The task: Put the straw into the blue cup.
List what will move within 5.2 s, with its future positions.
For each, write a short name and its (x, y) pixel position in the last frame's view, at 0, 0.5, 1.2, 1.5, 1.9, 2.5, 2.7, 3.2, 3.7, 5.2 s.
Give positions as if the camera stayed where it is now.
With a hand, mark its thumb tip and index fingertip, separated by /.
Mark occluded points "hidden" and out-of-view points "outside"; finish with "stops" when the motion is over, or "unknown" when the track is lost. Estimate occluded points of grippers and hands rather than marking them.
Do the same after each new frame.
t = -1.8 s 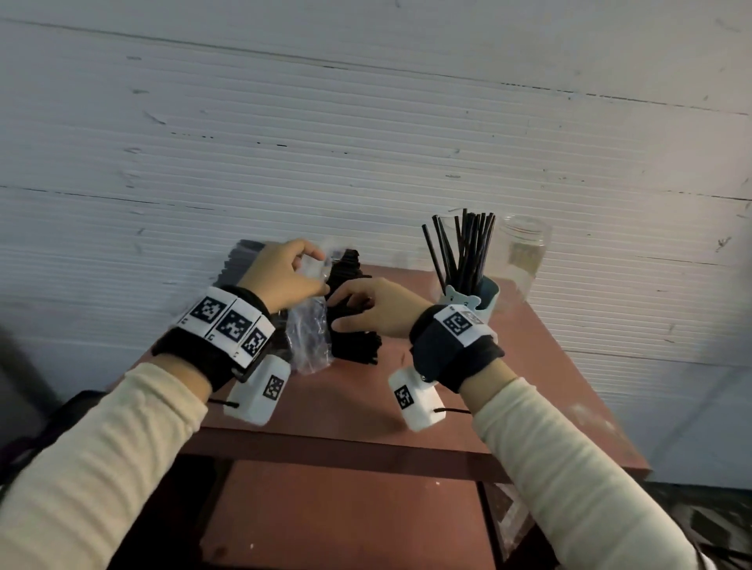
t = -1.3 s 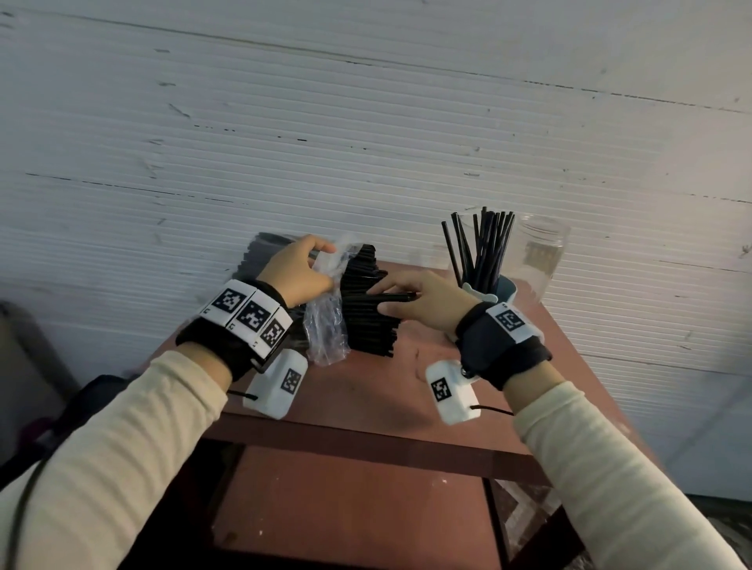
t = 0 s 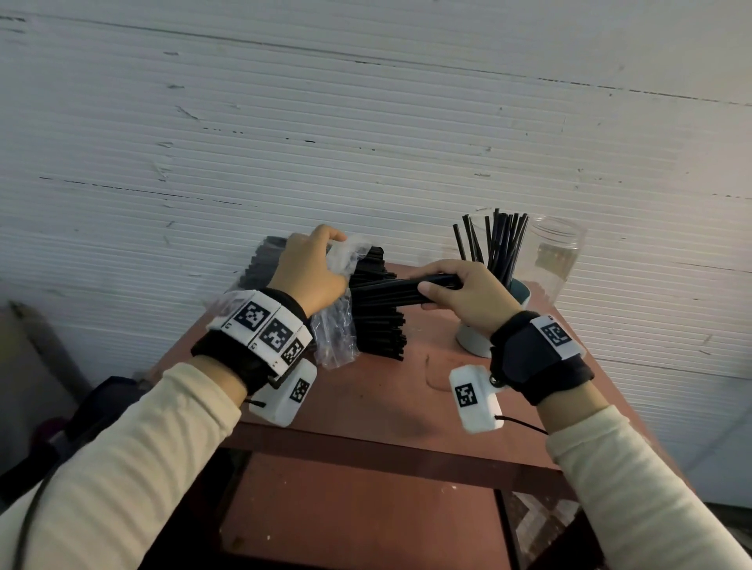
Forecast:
bunch of black straws: (394, 291) (450, 288) (487, 309) (480, 307) (495, 313) (571, 224) (538, 236) (509, 259) (507, 271) hidden
left hand: (346, 274)/(344, 237) (427, 308)/(449, 287) (533, 312)/(516, 316) (521, 309)/(499, 329) (533, 339)/(519, 350) (526, 319)/(466, 273) (512, 318)/(491, 272) (511, 319)/(494, 273) (511, 319)/(490, 276) (327, 297)/(347, 257)
right hand: (422, 287)/(412, 278) (476, 280)/(464, 272) (501, 242)/(484, 233) (483, 243)/(476, 222) (470, 298)/(479, 277) (560, 193)/(572, 200) (519, 215)/(550, 220) (504, 224)/(529, 201) (498, 223)/(498, 206) (363, 324)/(353, 297)

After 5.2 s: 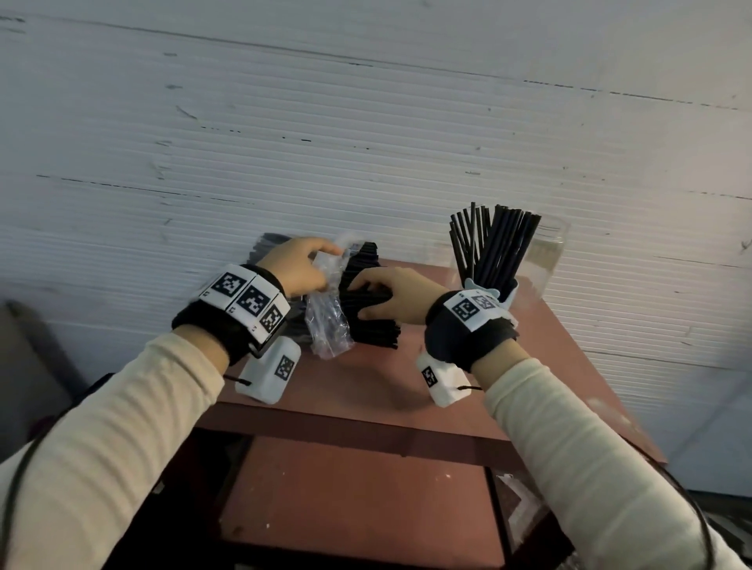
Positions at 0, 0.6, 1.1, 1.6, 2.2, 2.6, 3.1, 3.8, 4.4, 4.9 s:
bunch of black straws: (362, 299) (362, 280) (387, 282) (431, 275) (515, 244) (479, 300) (497, 307) (564, 207) (509, 241) (500, 258)
left hand: (325, 288)/(344, 250) (333, 279)/(342, 243) (356, 261)/(353, 228) (423, 287)/(414, 282) (547, 254)/(526, 270) (520, 307)/(507, 315) (545, 318)/(521, 335) (504, 313)/(455, 278) (505, 309)/(485, 266) (504, 308)/(487, 264)
right hand: (360, 313)/(349, 288) (364, 278)/(350, 272) (412, 274)/(396, 264) (459, 265)/(443, 256) (549, 174)/(542, 141) (494, 248)/(484, 233) (488, 270)/(495, 259) (576, 163)/(581, 170) (495, 207)/(521, 219) (503, 209)/(499, 192)

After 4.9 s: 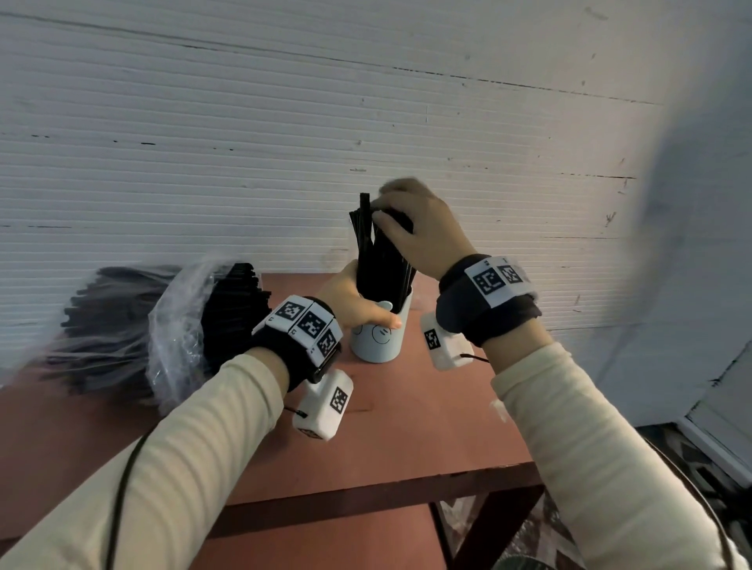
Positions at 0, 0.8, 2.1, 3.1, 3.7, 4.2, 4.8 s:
clear plastic bag of black straws: (165, 329) (165, 329) (145, 338) (110, 348) (99, 348) (141, 321) (141, 321)
bunch of black straws: hidden hidden (225, 324) (186, 331) (198, 323) (246, 314) (332, 235)
left hand: (400, 319)/(379, 270) (417, 324)/(382, 281) (169, 281)/(211, 241) (155, 292)/(164, 265) (164, 291)/(170, 267) (257, 347)/(265, 288) (362, 248)/(344, 260)
right hand: (379, 211)/(373, 192) (383, 217)/(374, 189) (215, 348)/(204, 314) (167, 358)/(165, 326) (206, 335)/(171, 324) (274, 335)/(238, 325) (345, 160)/(355, 94)

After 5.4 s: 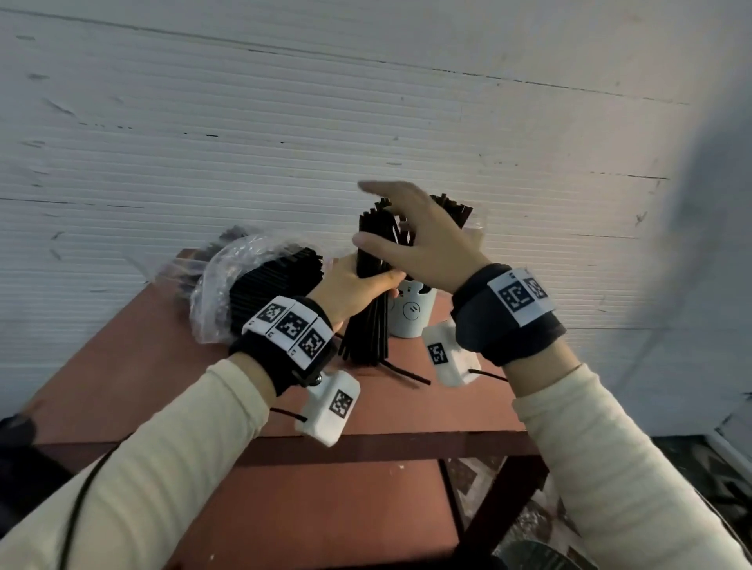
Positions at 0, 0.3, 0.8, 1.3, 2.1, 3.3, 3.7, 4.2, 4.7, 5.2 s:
bunch of black straws: (371, 288) (359, 281) (347, 277) (338, 248) (364, 268) (368, 283) (391, 289) (474, 176) (439, 207) (428, 230)
single black straw: (394, 368) (394, 368) (383, 367) (365, 283) (393, 205) hidden hidden hidden hidden hidden
left hand: (402, 270)/(401, 274) (386, 261)/(383, 268) (374, 260)/(375, 265) (367, 236)/(372, 235) (391, 251)/(391, 260) (407, 299)/(398, 305) (419, 323)/(408, 332) (428, 286)/(371, 234) (430, 293)/(418, 256) (427, 292)/(420, 252)
right hand: (359, 231)/(361, 185) (371, 246)/(385, 250) (376, 371)/(389, 357) (385, 258)/(380, 260) (386, 189)/(367, 150) (341, 235)/(357, 188) (356, 287)/(372, 280) (458, 149)/(469, 156) (420, 194)/(441, 206) (426, 171)/(462, 123)

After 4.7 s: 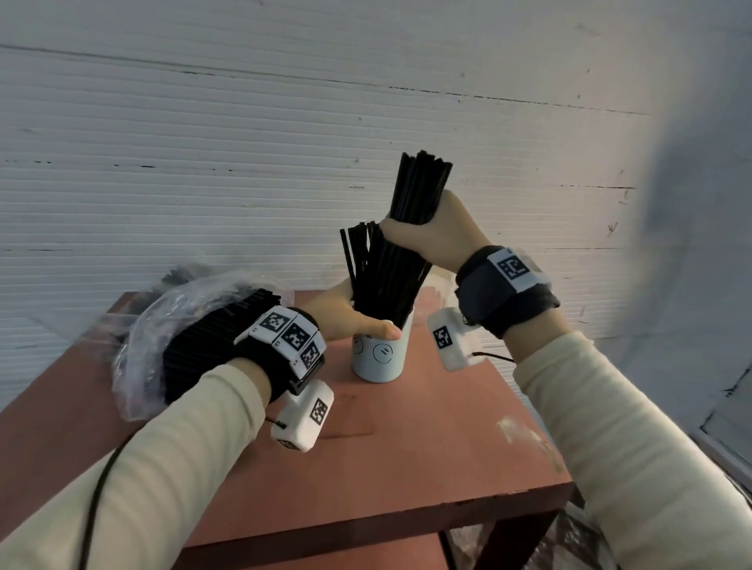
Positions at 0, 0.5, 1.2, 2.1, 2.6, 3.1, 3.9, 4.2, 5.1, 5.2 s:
clear plastic bag of black straws: (188, 335) (188, 335) (188, 335) (188, 335) (153, 365) (147, 361) (151, 354) (169, 345) stops
bunch of black straws: (405, 235) (395, 263) (391, 277) hidden hidden hidden hidden hidden hidden hidden
bunch of black straws: hidden hidden hidden hidden (202, 347) (191, 359) (204, 337) (221, 330) (237, 306) (237, 307)
left hand: (402, 334)/(386, 289) (399, 333)/(388, 285) (397, 331)/(382, 281) (311, 297)/(315, 274) (182, 335)/(191, 302) (154, 339)/(171, 298) (161, 330)/(167, 292) (230, 358)/(232, 295) (259, 308)/(245, 315) (261, 309)/(239, 323)
right hand: (381, 225)/(406, 236) (384, 201)/(421, 146) (384, 205)/(386, 172) (358, 223)/(350, 215) (179, 357)/(183, 345) (182, 373)/(165, 349) (223, 354)/(188, 352) (261, 350)/(224, 347) (280, 409)/(294, 381) (287, 401)/(295, 390)

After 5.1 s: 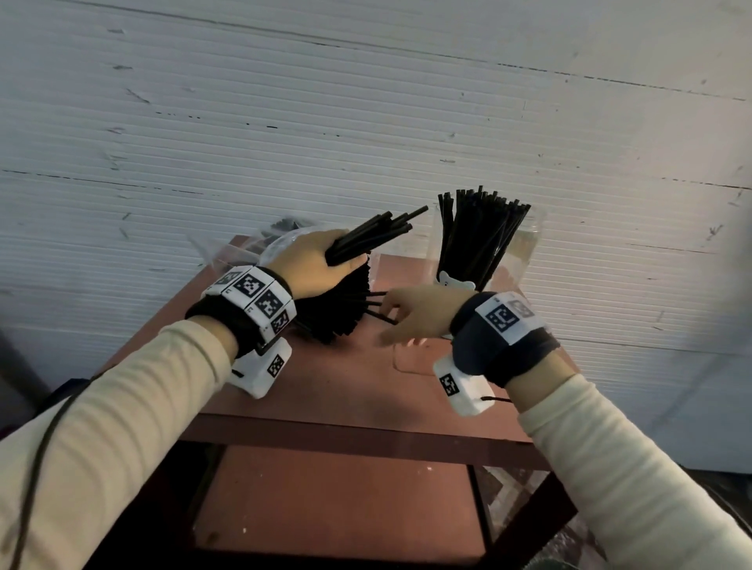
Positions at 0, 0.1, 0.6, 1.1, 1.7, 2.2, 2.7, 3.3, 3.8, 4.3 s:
bunch of black straws: (347, 249) (348, 249) (341, 251) (346, 252) (405, 225) (413, 289) (416, 288) (454, 288) (534, 185) (511, 199)
few loose black straws: (376, 308) (372, 309) (383, 275) (379, 261) hidden hidden hidden hidden hidden hidden
left hand: (364, 253)/(351, 258) (366, 254)/(346, 263) (364, 260)/(363, 263) (361, 263)/(355, 264) (441, 229)/(435, 237) (444, 304)/(440, 294) (454, 302)/(438, 315) (490, 325)/(468, 331) (484, 300)/(429, 235) (475, 306)/(468, 270)
right hand: (375, 337)/(383, 320) (379, 333)/(384, 327) (378, 274)/(379, 268) (388, 260)/(388, 259) (422, 109)/(437, 46) (414, 225)/(392, 216) (405, 232)/(413, 178) (428, 275)/(443, 273) (517, 160)/(527, 168) (496, 174)/(502, 177)

